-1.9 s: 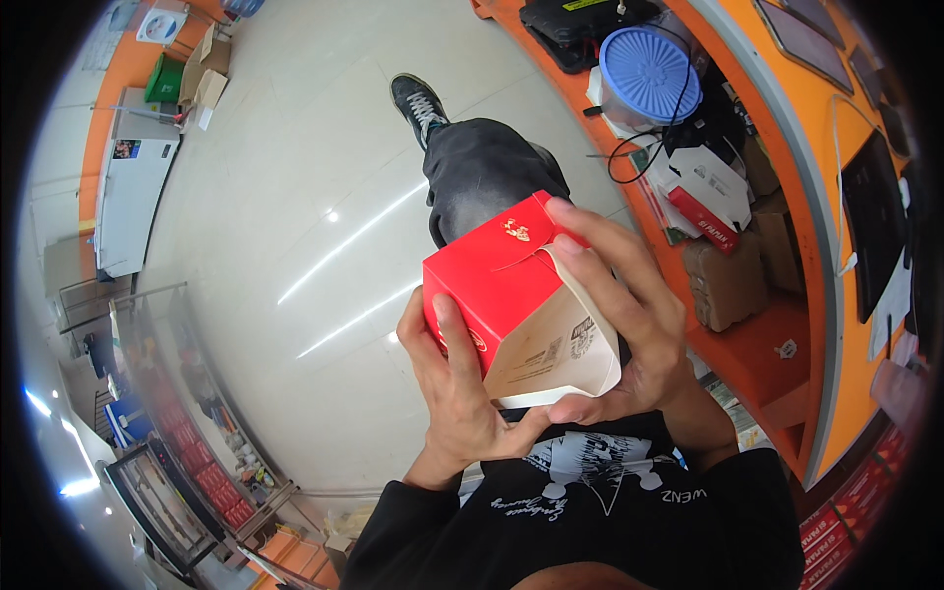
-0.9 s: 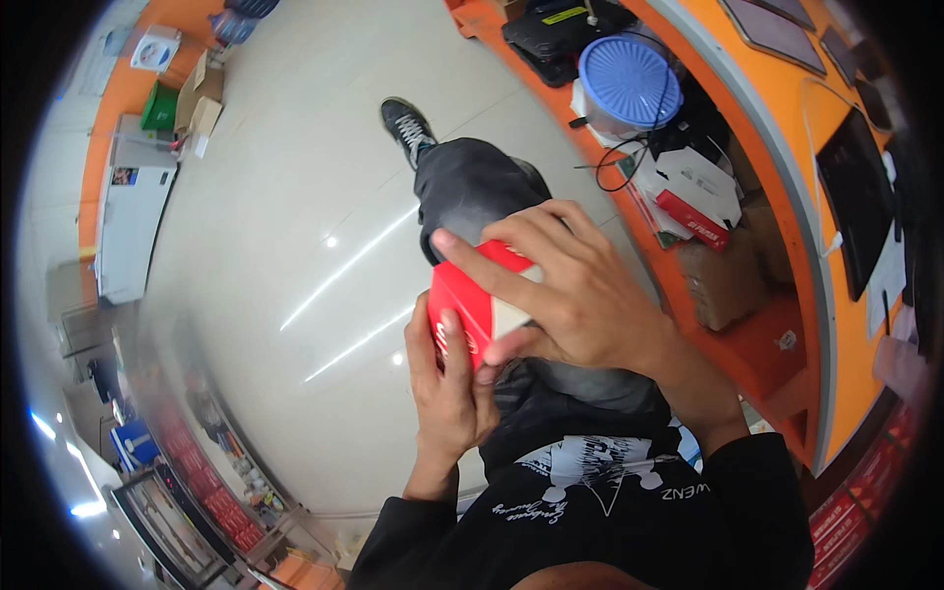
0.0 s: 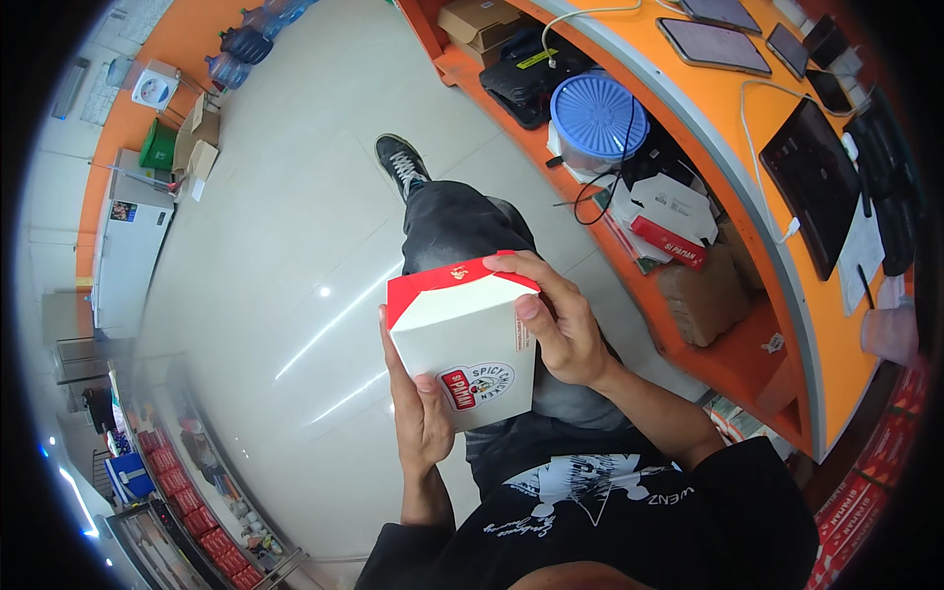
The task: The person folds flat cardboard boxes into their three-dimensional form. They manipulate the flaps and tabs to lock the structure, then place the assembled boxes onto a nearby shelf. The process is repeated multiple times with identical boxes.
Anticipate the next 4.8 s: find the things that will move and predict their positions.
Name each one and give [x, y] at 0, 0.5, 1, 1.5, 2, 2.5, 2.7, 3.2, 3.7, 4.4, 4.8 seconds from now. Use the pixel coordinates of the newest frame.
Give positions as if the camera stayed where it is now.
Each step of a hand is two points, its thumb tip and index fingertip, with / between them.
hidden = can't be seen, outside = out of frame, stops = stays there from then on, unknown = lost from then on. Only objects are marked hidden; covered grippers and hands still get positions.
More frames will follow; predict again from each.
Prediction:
red and white cardboard food box: [463, 342] [454, 344] [439, 270] [775, 199] hidden hidden outside outside hidden hidden hidden
left hand: [422, 369]/[375, 313] [407, 376]/[370, 323] [433, 306]/[428, 255] [705, 317]/[691, 178] [469, 85]/[469, 73] [503, 144]/[494, 128] [506, 152]/[495, 135] [511, 167]/[500, 146] [468, 198]/[460, 175] [448, 167]/[447, 140] [439, 169]/[442, 148]
right hand: [515, 306]/[491, 263] [522, 328]/[501, 286] [550, 318]/[558, 230] [806, 440]/[866, 399] unknown

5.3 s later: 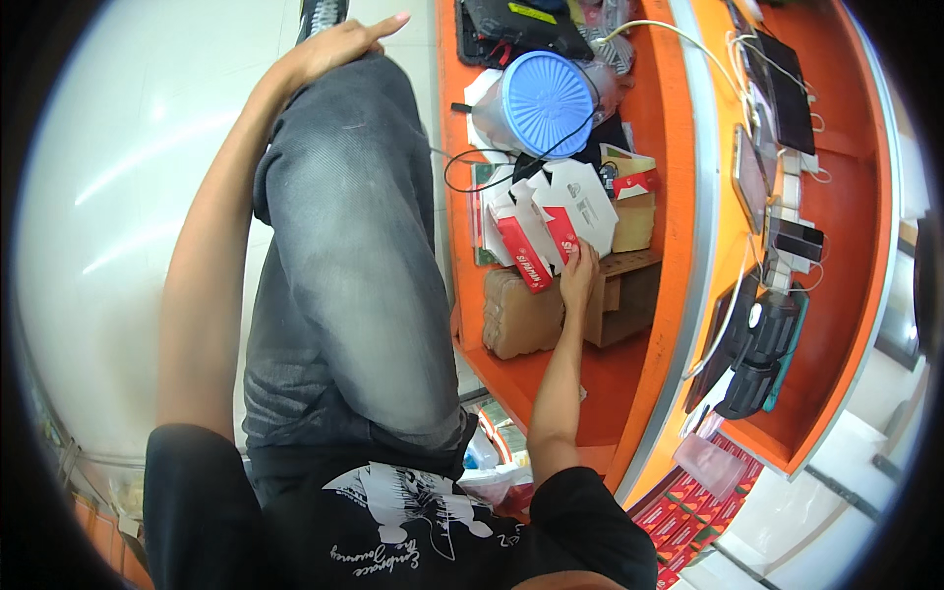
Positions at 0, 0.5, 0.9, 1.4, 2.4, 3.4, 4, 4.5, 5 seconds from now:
red and white cardboard food box: [575, 211] [458, 37] outside hidden outside outside outside outside [425, 14]
left hand: [389, 36]/[381, 52] [223, 57]/[324, 7] [111, 104]/[227, 14] [199, 39]/[204, 21] [255, 60]/outside [240, 79]/[215, 6] [456, 149]/outside [448, 131]/outside [436, 137]/outside
right hand: [577, 245]/[579, 237] [527, 265]/[521, 256] [317, 221]/[273, 200] [242, 212]/[276, 170] [246, 163]/[238, 135] [273, 115]/[281, 27] [183, 112]/outside [414, 56]/outside [383, 123]/[394, 57]

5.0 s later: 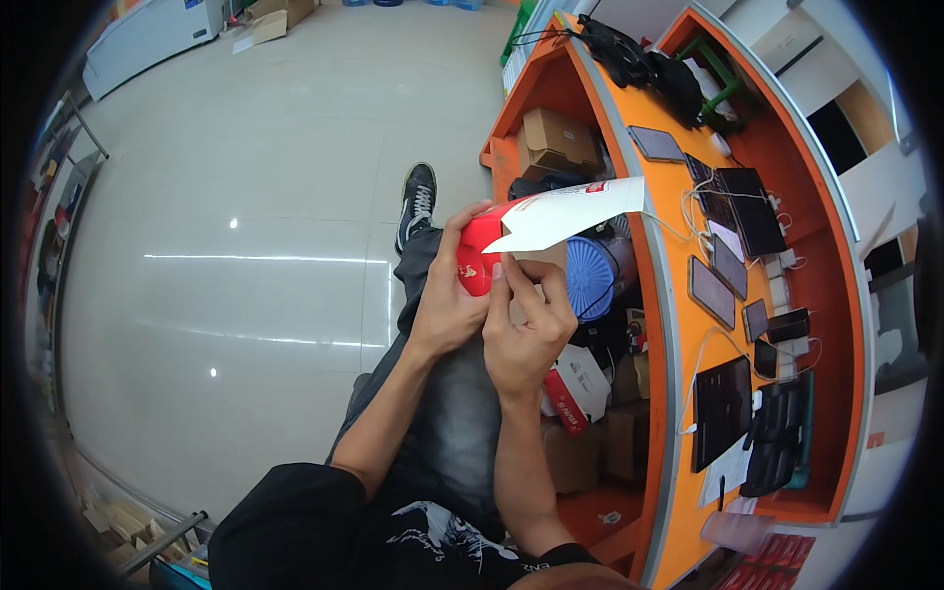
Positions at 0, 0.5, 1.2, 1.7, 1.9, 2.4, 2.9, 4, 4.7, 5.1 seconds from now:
red and white cardboard food box: [524, 239] [535, 244] [557, 264] [519, 321] [513, 332] [509, 343] [503, 344] [484, 431] [490, 378] [475, 384]
left hand: [519, 280]/[490, 205] [521, 287]/[495, 209] [464, 248]/[488, 226] [378, 241]/[451, 226] [362, 284]/[445, 251] [460, 238]/[480, 245] [468, 253]/[487, 254] [504, 393]/[508, 355] [463, 326]/[488, 291] [365, 415]/[439, 376]
right hand: [501, 272]/[508, 248] [505, 292]/[508, 270] [670, 271]/[692, 246] [614, 282]/[627, 267] [605, 287]/[617, 273] [662, 334]/[629, 305] [604, 318]/[585, 328] [539, 405]/[529, 348] [599, 354]/[585, 317] [551, 453]/[539, 408]

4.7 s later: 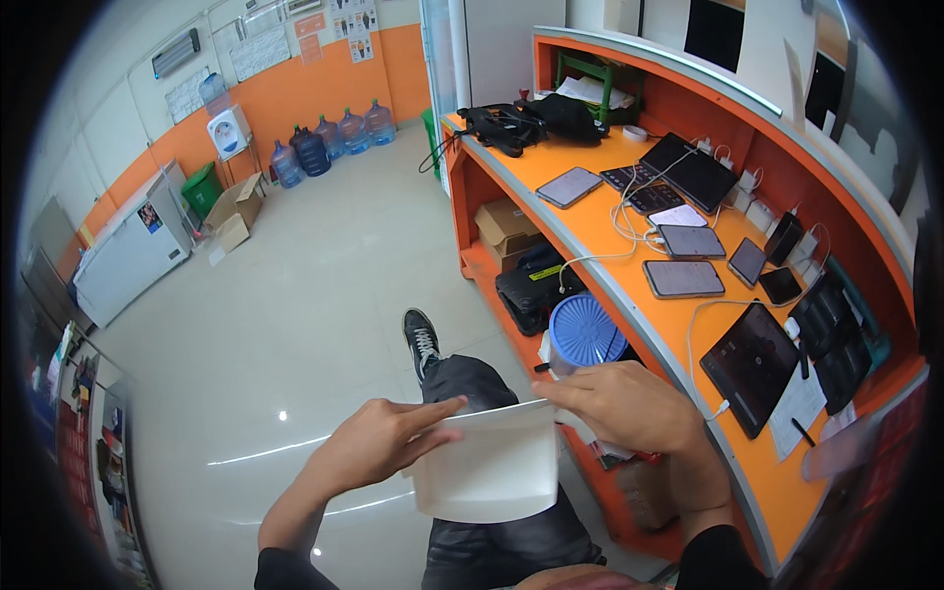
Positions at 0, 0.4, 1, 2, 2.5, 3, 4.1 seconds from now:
red and white cardboard food box: [487, 462] [487, 470] [493, 487] [498, 509] [494, 513] [484, 485] [486, 462]
left hand: [450, 434]/[460, 401] [414, 520]/[456, 475] [455, 493]/[459, 453] [500, 518]/[486, 492] [495, 519]/[486, 492] [473, 486]/[459, 464] [470, 459]/[469, 432]
right hand: [570, 405]/[540, 384] [580, 496]/[549, 466] [524, 499]/[528, 442] [520, 541]/[520, 490] [513, 541]/[514, 493] [513, 506]/[529, 450] [493, 476]/[488, 440]

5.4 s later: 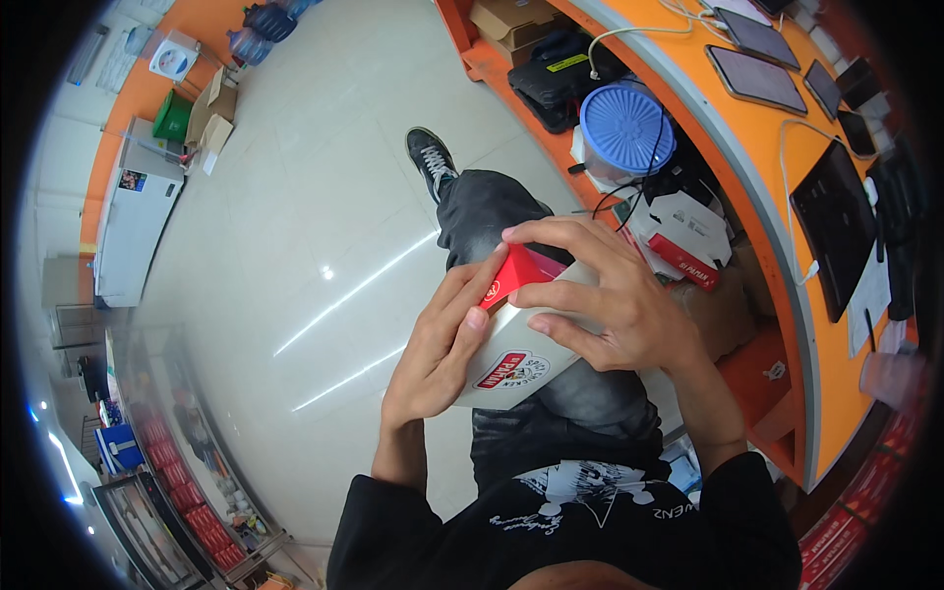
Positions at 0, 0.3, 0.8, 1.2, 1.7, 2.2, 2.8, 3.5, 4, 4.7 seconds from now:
red and white cardboard food box: [516, 324] [503, 281] [503, 289] [515, 293] [496, 290] [498, 291] [513, 322] [531, 306] [504, 327] [608, 225]
left hand: [491, 313]/[500, 250] [504, 348]/[445, 270] [527, 352]/[471, 276] [556, 367]/[452, 264] [553, 369]/[465, 269] [523, 351]/[462, 268] [507, 344]/[496, 276] [464, 330]/[470, 289] [448, 286]/[445, 235] [450, 252]/[504, 171]
right hand: [539, 331]/[514, 302] [520, 357]/[550, 217] [496, 359]/[539, 220] [530, 359]/[550, 236] [509, 353]/[516, 230] [508, 343]/[515, 214] [520, 329]/[506, 235] [585, 260]/[564, 216] [599, 354]/[606, 249] [661, 414]/[807, 349]

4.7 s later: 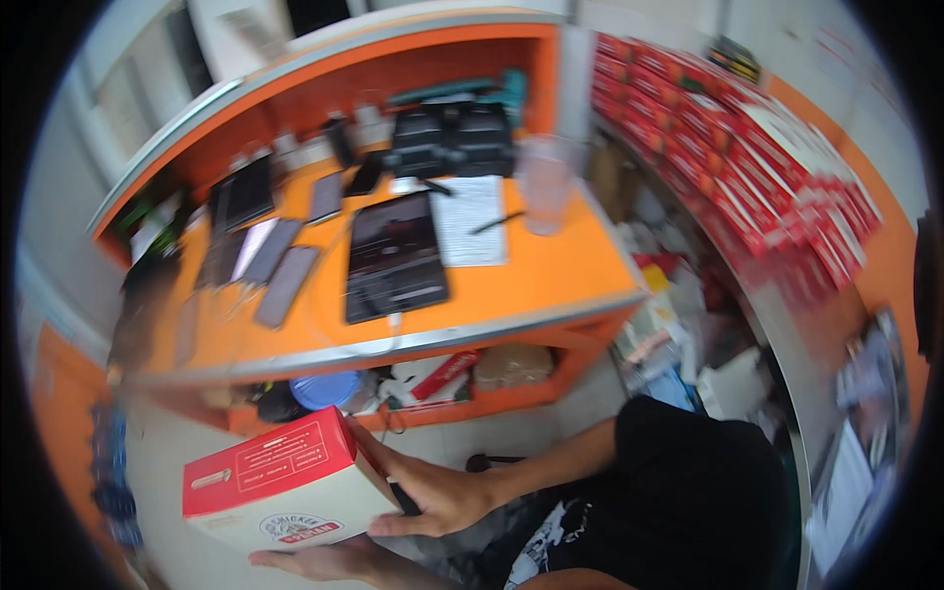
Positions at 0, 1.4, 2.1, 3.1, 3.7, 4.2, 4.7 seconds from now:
red and white cardboard food box: [288, 487] [861, 237] [842, 217] hidden hidden hidden hidden
red and white cardboard food box: [432, 378] [432, 378] [432, 378] [432, 358] [414, 354] [363, 411] [256, 538]
left hand: [254, 559]/[251, 511] [305, 463]/[300, 457] [291, 485]/[287, 474] [292, 476]/[310, 504] [299, 466]/[313, 483] [262, 497]/[280, 500] outside/[260, 559]
right hand: [371, 523]/[356, 413] [880, 245]/[881, 274] [857, 209]/[875, 221] [459, 362]/[445, 356] [437, 348]/[430, 348] [402, 420]/[400, 420] [324, 524]/[310, 536]

